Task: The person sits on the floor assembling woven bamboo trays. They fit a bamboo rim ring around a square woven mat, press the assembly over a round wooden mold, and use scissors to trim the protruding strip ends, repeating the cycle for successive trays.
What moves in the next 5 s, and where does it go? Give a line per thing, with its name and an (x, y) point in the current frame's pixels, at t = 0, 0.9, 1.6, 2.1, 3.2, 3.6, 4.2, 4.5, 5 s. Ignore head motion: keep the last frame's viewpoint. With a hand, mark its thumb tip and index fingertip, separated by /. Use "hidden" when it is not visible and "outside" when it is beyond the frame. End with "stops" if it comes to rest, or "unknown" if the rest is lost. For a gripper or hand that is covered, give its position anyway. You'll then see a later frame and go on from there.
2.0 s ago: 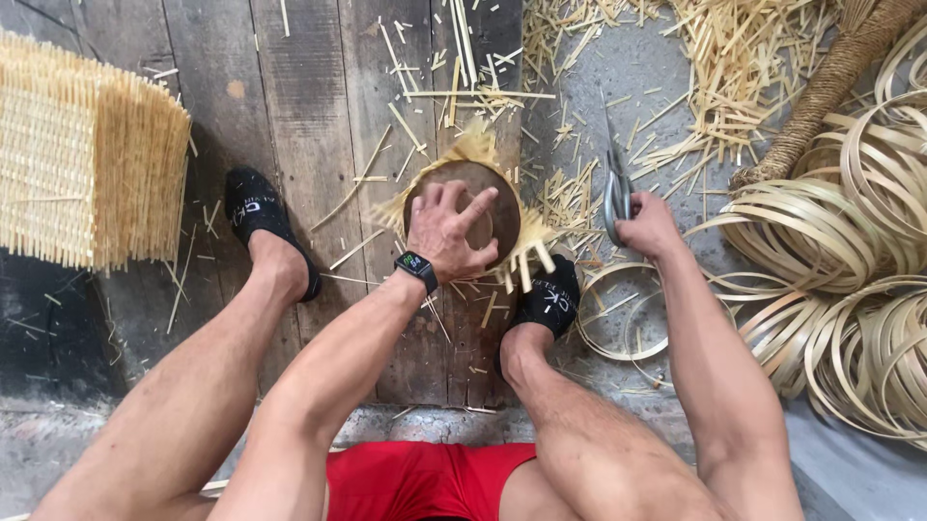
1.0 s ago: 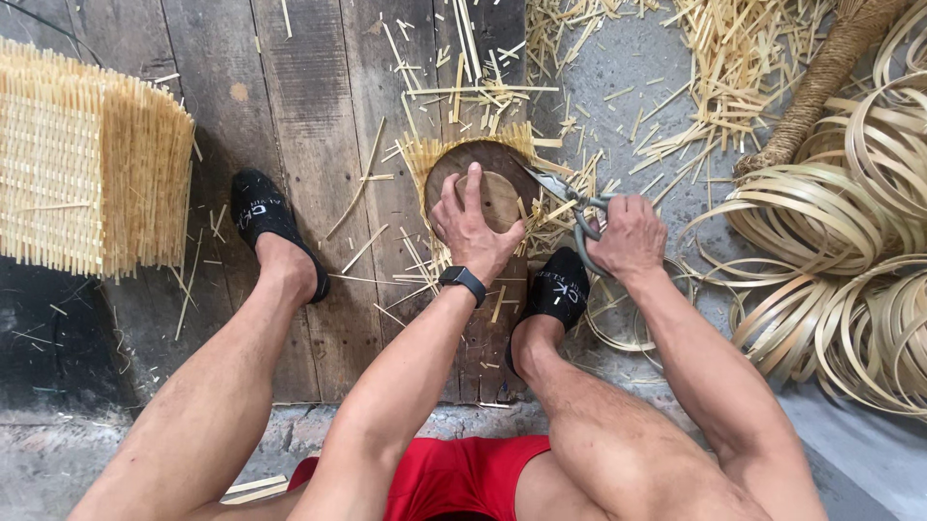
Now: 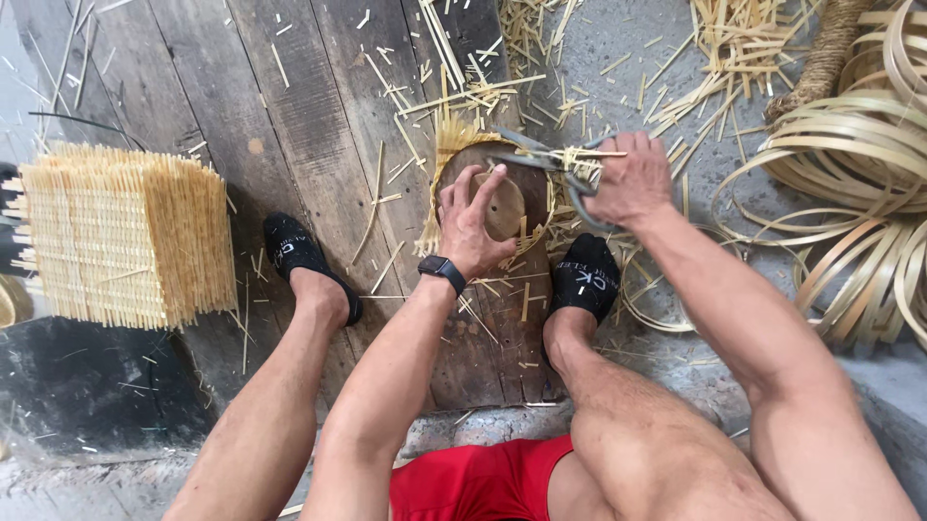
large metal scissors: (562, 162) (575, 155) (574, 161) (569, 163) (565, 165) (570, 166) (570, 164) (563, 168) (583, 172)
round woven bamboo tray: (492, 197) (497, 199) (490, 205) (490, 208) (486, 206) (482, 204) (485, 208) (488, 210) (489, 216)
left hand: (510, 245)/(504, 168) (508, 244)/(513, 173) (520, 230)/(488, 168) (501, 245)/(510, 180) (523, 215)/(453, 171) (526, 215)/(450, 172) (516, 248)/(489, 171) (509, 258)/(510, 178) (489, 267)/(517, 196)
right hand: (588, 187)/(623, 170) (617, 159)/(630, 156) (597, 183)/(636, 150) (588, 186)/(626, 162) (605, 166)/(622, 170) (594, 195)/(629, 162) (602, 172)/(626, 170) (581, 189)/(613, 152) (623, 183)/(632, 174)

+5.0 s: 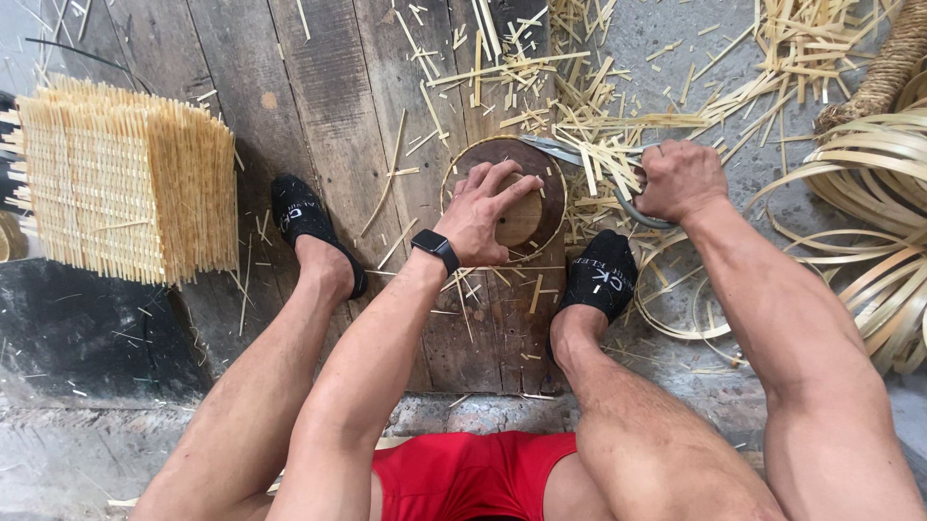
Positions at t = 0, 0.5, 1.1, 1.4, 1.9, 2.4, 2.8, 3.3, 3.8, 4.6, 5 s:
large metal scissors: (608, 164) (671, 125) stops
round wooden mold: (505, 200) (504, 201) (521, 211) (517, 211) (518, 200) (514, 187) (538, 197) (561, 212) (655, 188) (496, 167) (493, 169)
round woven bamboo tray: (505, 200) (504, 201) (522, 211) (517, 211) (518, 200) (514, 187) (529, 191) (494, 187) (480, 227) hidden hidden
left hand: (499, 253)/(538, 181) (483, 138)/(468, 128) (526, 146)/(515, 144) (467, 186)/(462, 190) (468, 192)/(467, 192) (496, 234)/(491, 228) (526, 231)/(504, 180) (443, 165)/(455, 160) (429, 220)/(431, 223) (436, 166)/(433, 154) (177, 179)/(126, 174)
right hand: (646, 179)/(657, 171) (660, 183)/(714, 146) (569, 188)/(576, 187) (588, 202)/(593, 200) (582, 204)/(580, 195) (554, 225)/(555, 227) (531, 222)/(550, 184) (611, 225)/(555, 193) (695, 214)/(663, 180) (532, 195)/(526, 192) (572, 196)/(563, 199)

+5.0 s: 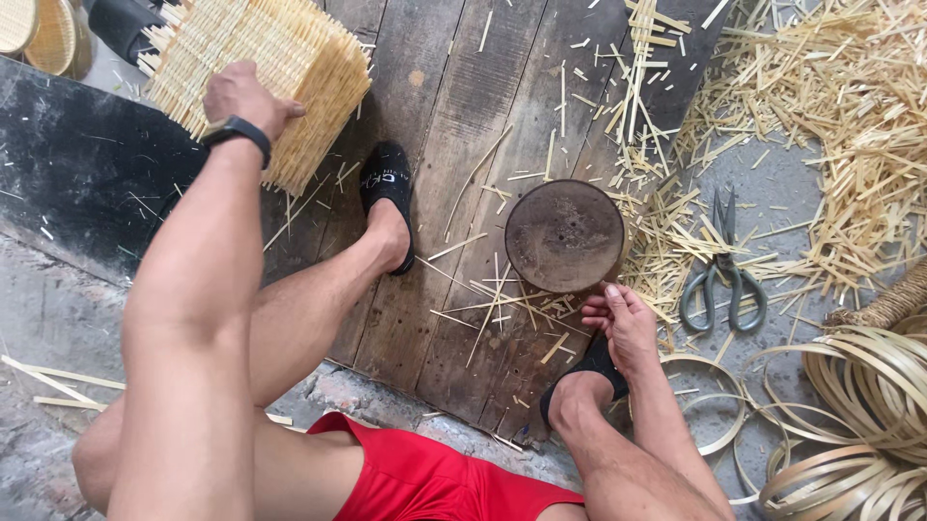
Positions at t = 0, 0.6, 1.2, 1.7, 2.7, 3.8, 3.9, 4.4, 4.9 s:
square woven bamboo mat: (239, 69) (476, 63) (568, 236) (570, 244) stops
bamboo rim ring: hidden hidden hidden hidden (740, 333) (649, 282) (661, 250) (626, 247) (605, 289)
left hand: (298, 105)/(256, 77) (458, 123)/(469, 110) (512, 225)/(506, 211) (579, 264)/(616, 272) (635, 254)/(656, 275) (556, 186)/(590, 214) (538, 171)/(557, 200) (539, 162)/(530, 197) (537, 178)/(545, 216)
right hand: (614, 289)/(602, 288) (645, 281)/(624, 278) (609, 265)/(621, 250) (686, 343)/(703, 323) (862, 344)/(901, 329) (779, 275)/(728, 275) (843, 277)/(762, 275) (797, 271)/(718, 289) (769, 269)/(723, 317)

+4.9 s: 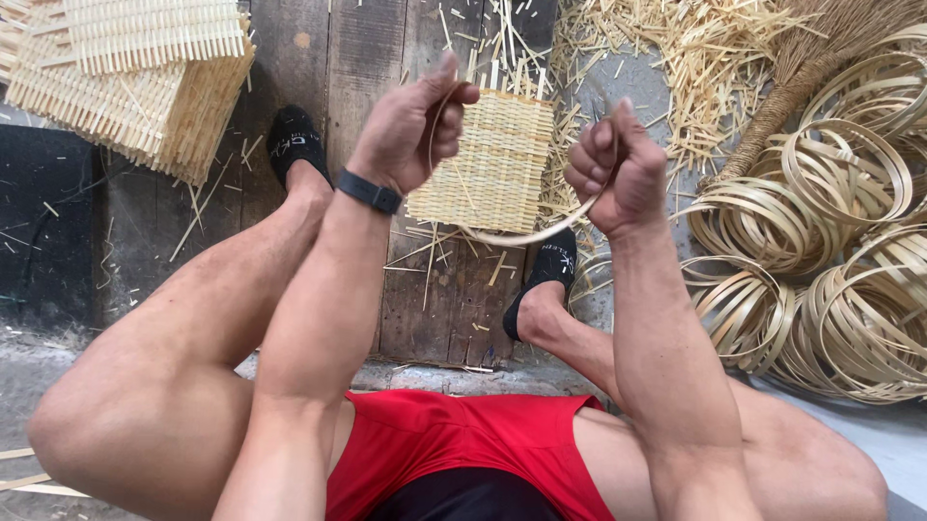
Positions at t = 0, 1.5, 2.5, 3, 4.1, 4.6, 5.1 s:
bamboo rim ring: (521, 152) (478, 166) (476, 170) (484, 170) (479, 165) (480, 161) (479, 173)
left hand: (442, 62)/(456, 98) (424, 154)/(418, 146) (427, 156)/(420, 149) (462, 128)/(483, 105) (478, 109)/(480, 110) (498, 128)/(491, 103) (471, 225)/(485, 210)
right hand: (635, 98)/(614, 148) (531, 166)/(535, 151) (528, 172)/(533, 165) (440, 226)/(472, 143) (493, 118)/(490, 105) (585, 68)/(571, 75) (621, 198)/(626, 197)

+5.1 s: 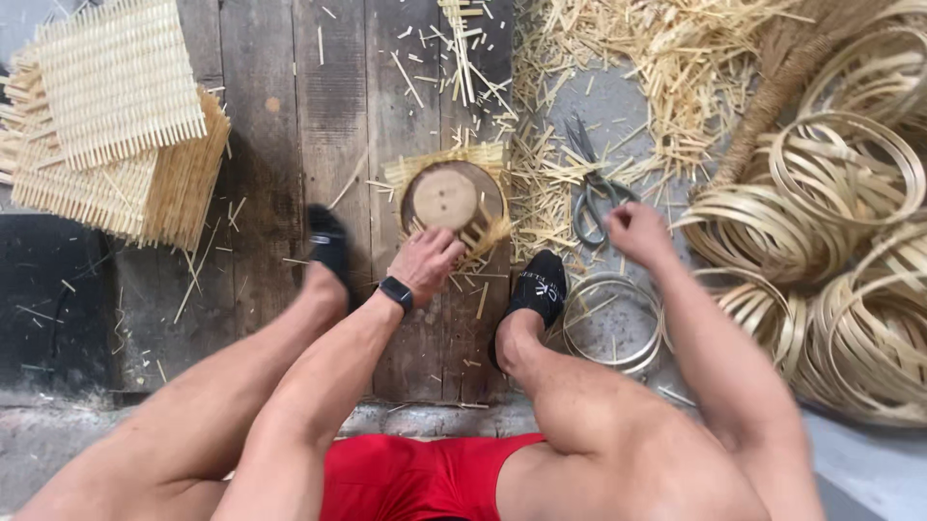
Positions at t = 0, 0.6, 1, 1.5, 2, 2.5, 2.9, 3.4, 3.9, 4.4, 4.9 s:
large metal scissors: (595, 182) (598, 194) (558, 208) (532, 189) (533, 198) (522, 198) (522, 196) (526, 197) (532, 203) stops
round wooden mold: (450, 207) (463, 201) (453, 213) (457, 215) (455, 219) (455, 227) (459, 224) (462, 222) (462, 226) stops
square woven bamboo mat: (452, 195) (464, 190) (456, 206) (456, 212) (455, 218) (455, 226) (456, 222) (460, 220) (458, 225) (457, 222) (462, 228)
bamboo rim ring: (452, 210) hidden hidden hidden hidden hidden hidden hidden hidden hidden (464, 231)
left hand: (450, 262)/(462, 247) (490, 228)/(482, 179) (491, 241)/(446, 180) (484, 242)/(467, 187) (474, 254)/(473, 195) (461, 266)/(485, 211) (488, 244)/(458, 188) (477, 261)/(459, 187) (471, 270)/(483, 210) (492, 264)/(458, 194) (464, 274)/(485, 213)
right hand: (608, 217)/(614, 214) (582, 239)/(588, 228) (551, 244)/(585, 225) (554, 218)/(571, 208) (558, 221)/(566, 216) (548, 224)/(560, 212) (544, 231)/(564, 213) (557, 219)/(566, 212) (565, 222)/(575, 218) (557, 226)/(576, 216) (556, 224)/(574, 211)

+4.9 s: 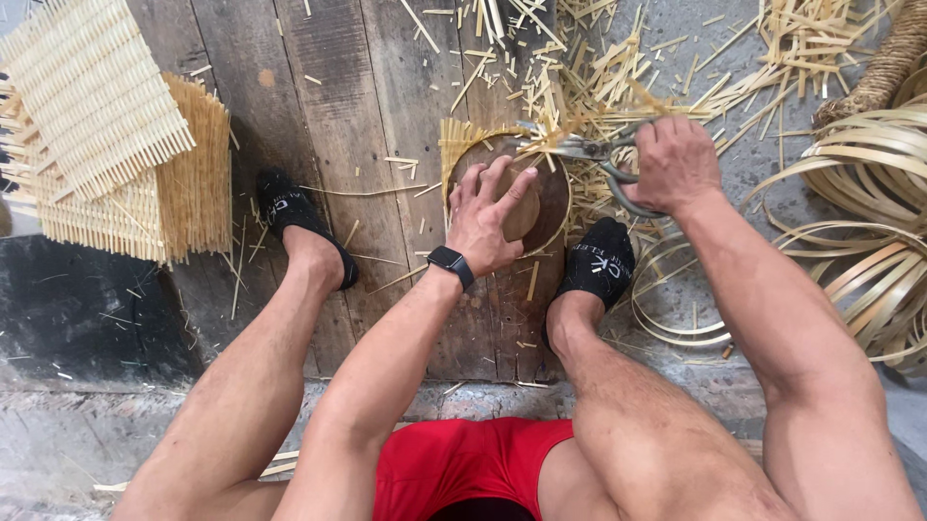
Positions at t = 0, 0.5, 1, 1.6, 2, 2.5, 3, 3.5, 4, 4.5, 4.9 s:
large metal scissors: (594, 151) (589, 149) (583, 151) (586, 145) (574, 160) (687, 109) stops
round wooden mold: (508, 195) (511, 196) (512, 200) (505, 205) (504, 210) (510, 208) (513, 221) (512, 219) (518, 213) (516, 184) (499, 174)
square woven bamboo mat: (505, 192) (511, 195) (512, 200) (505, 205) (504, 210) (510, 208) (513, 221) (512, 219) (518, 213) (516, 184) (495, 173)
bamboo rim ring: (508, 195) (511, 196) (512, 200) (505, 205) (504, 210) (510, 208) (513, 220) (512, 217) (517, 212) (516, 183) (495, 173)
left hand: (513, 245)/(533, 172) (536, 234)/(522, 158) (516, 246)/(536, 173) (512, 248)/(539, 181) (499, 259)/(545, 205) (529, 220)/(497, 168) (523, 154)/(509, 152) (495, 134)/(491, 132) (466, 217)/(462, 210) (504, 239)/(507, 238) (469, 224)/(455, 195)
right hand: (626, 167)/(651, 148) (612, 174)/(648, 142) (610, 168)/(642, 147) (633, 150)/(651, 147) (607, 175)/(635, 156) (678, 160)/(728, 125) (560, 202)/(566, 199) (563, 202)/(573, 196) (572, 203)/(574, 201) (558, 222)/(553, 220) (525, 229)/(577, 138)

